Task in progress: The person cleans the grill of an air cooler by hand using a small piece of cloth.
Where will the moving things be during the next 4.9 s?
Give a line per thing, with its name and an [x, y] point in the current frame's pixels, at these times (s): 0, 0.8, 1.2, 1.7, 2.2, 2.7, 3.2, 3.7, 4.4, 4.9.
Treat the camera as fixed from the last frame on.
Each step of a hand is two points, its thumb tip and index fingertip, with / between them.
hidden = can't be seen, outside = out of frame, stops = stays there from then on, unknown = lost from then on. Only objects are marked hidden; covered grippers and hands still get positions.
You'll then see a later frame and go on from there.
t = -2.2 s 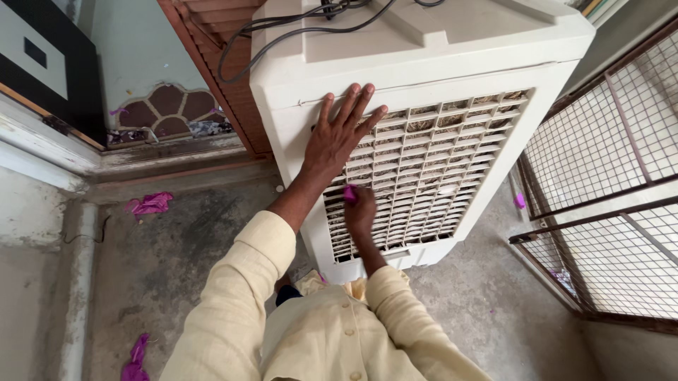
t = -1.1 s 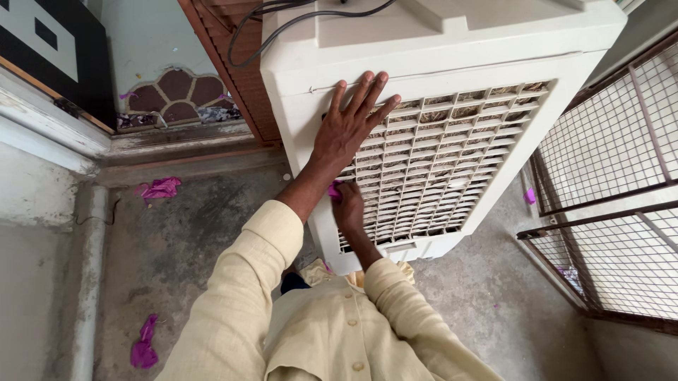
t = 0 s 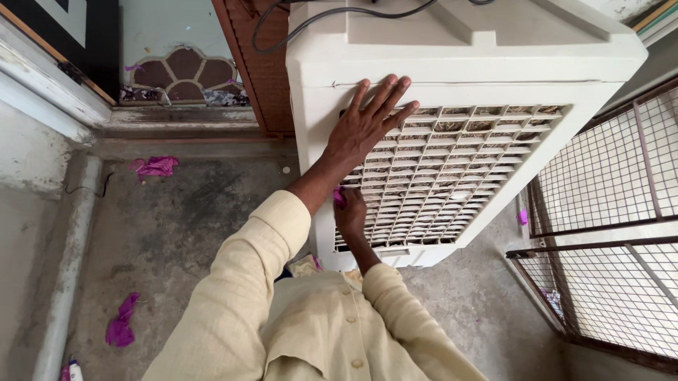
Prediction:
small purple cleaning cloth: [339, 196] [345, 196] [356, 196] [388, 192] [367, 194] [377, 195] [403, 193] [404, 192] [415, 192] [420, 185]
left hand: [365, 117]/[417, 103] [370, 116]/[417, 102] [364, 117]/[417, 102] [366, 119]/[417, 103] [366, 121]/[417, 103] [371, 125]/[419, 100] [376, 128]/[420, 100] stops
right hand: [340, 199]/[347, 192] [343, 202]/[347, 195] [352, 198]/[359, 191] [376, 189]/[384, 188] [368, 193]/[374, 189] [371, 192]/[378, 188] [397, 194]/[408, 188] [401, 189]/[409, 185] [410, 188]/[419, 187] [416, 183]/[426, 179]

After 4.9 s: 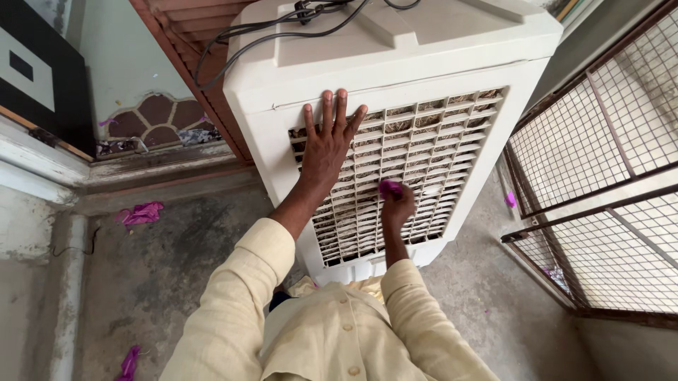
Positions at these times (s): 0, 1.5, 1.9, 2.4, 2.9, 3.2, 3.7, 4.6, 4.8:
small purple cleaning cloth: [390, 188] [420, 190] [408, 188] [396, 192] [429, 188] [407, 193] [432, 186] [455, 183] [434, 186]
left hand: [336, 139]/[362, 107] [378, 131]/[414, 100] [377, 130]/[410, 99] [381, 126]/[418, 96] [379, 127]/[416, 99] [380, 127]/[416, 98] [383, 124]/[417, 95] stops
right hand: [385, 187]/[395, 183] [413, 187]/[416, 186] [401, 191]/[408, 187] [393, 192]/[397, 187] [423, 187]/[429, 187] [408, 192]/[413, 188] [428, 184]/[434, 184] [451, 181]/[454, 178] [437, 184]/[441, 178]

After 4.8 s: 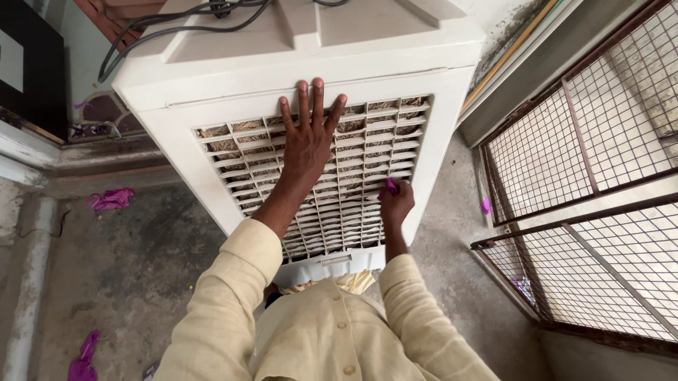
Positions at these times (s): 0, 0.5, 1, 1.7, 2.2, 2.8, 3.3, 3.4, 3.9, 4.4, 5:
small purple cleaning cloth: [389, 188] [402, 186] [407, 199] [397, 196] [389, 200] [370, 201] [373, 200] [388, 198] [363, 197] [360, 202] [362, 210]
left hand: [318, 127]/[342, 94] [323, 142]/[339, 98] [314, 128]/[343, 97] [316, 128]/[341, 98] [318, 127]/[342, 97] [318, 129]/[342, 99] [317, 129]/[344, 99] [317, 132]/[344, 99] [327, 158]/[331, 105] [302, 178]/[312, 134] [299, 178]/[309, 132]
right hand: [392, 187]/[396, 181] [395, 185]/[399, 181] [404, 195]/[408, 194] [394, 193]/[395, 189] [391, 197]/[394, 196] [376, 196]/[377, 194] [371, 197]/[374, 194] [382, 195]/[383, 192] [364, 193]/[368, 190] [366, 197]/[369, 195] [365, 205]/[366, 199]

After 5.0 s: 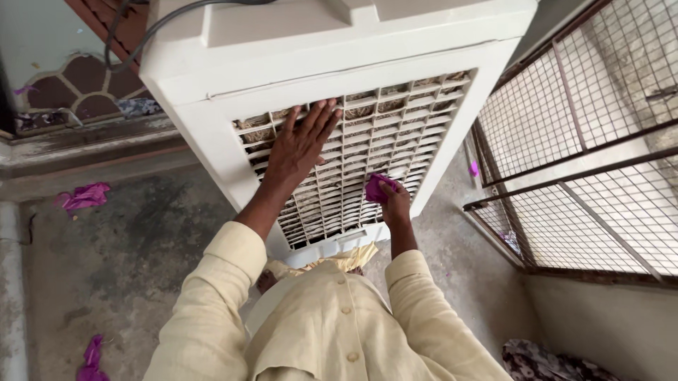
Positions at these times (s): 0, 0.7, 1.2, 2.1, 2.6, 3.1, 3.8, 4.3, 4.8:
small purple cleaning cloth: [378, 188] [379, 197] [384, 188] [357, 178] [347, 187] [344, 185] [307, 187] [318, 195] [302, 214]
left hand: [322, 160]/[339, 112] [322, 156]/[337, 109] [321, 155]/[338, 111] [318, 157]/[334, 112] [311, 145]/[334, 113] [266, 200]/[275, 166] [249, 185]/[259, 159] [281, 212]/[277, 169] [299, 202]/[285, 172]
right hand: [381, 183]/[381, 178] [384, 184]/[378, 180] [383, 186]/[391, 175] [356, 178]/[363, 174] [344, 185]/[349, 181] [349, 185]/[351, 182] [308, 188]/[311, 185] [322, 193]/[322, 191] [303, 215]/[306, 210]

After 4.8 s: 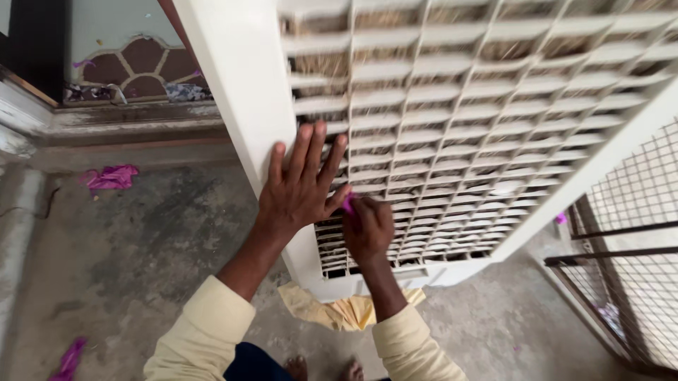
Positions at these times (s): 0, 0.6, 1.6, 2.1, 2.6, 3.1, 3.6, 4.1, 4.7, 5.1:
small purple cleaning cloth: [349, 203] [371, 173] [352, 201] [350, 201] [367, 201] [347, 201] [370, 195] [384, 188] [413, 188] [399, 178]
left hand: [351, 183]/[342, 137] [360, 135]/[353, 99] [354, 163]/[357, 143] [363, 173]/[361, 144] [368, 174]/[361, 139] [365, 180]/[354, 145] [356, 176]/[344, 152] [345, 177]/[332, 156] [346, 179]/[333, 154] [345, 178]/[334, 148]
right hand: [349, 206]/[354, 197] [374, 177]/[378, 173] [348, 196]/[352, 194] [347, 191]/[350, 185] [366, 200]/[371, 194] [347, 201]/[348, 196] [376, 187]/[377, 188] [370, 183]/[373, 180] [404, 178]/[401, 175] [404, 173]/[407, 171]

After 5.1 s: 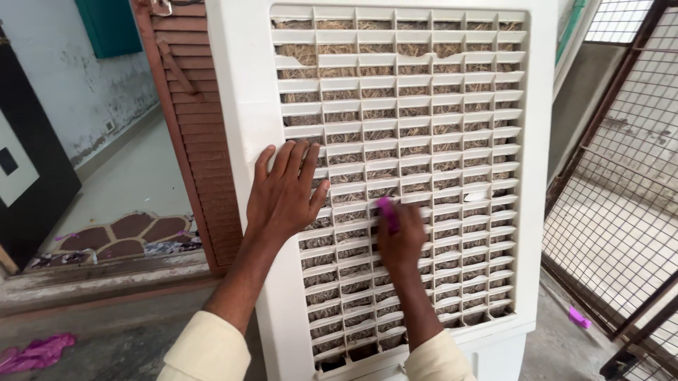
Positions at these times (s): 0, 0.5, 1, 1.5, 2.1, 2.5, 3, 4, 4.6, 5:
small purple cleaning cloth: [387, 212] [417, 208] [419, 205] [435, 203] [461, 198] [454, 203] [460, 198] [468, 198] [519, 192] [503, 192]
left hand: [326, 180]/[312, 146] [329, 179]/[315, 145] [327, 176]/[314, 144] [327, 177]/[314, 144] [332, 175]/[311, 146] [331, 173]/[310, 146] [333, 174]/[312, 144] [332, 173]/[313, 145] [342, 185]/[328, 143] [342, 185]/[328, 146]
right hand: [391, 205]/[393, 201] [411, 202]/[412, 199] [424, 197]/[425, 195] [426, 197]/[425, 194] [446, 199]/[447, 192] [457, 198]/[457, 190] [461, 193]/[457, 194] [465, 196]/[464, 198] [513, 187]/[519, 187] [506, 189]/[508, 187]

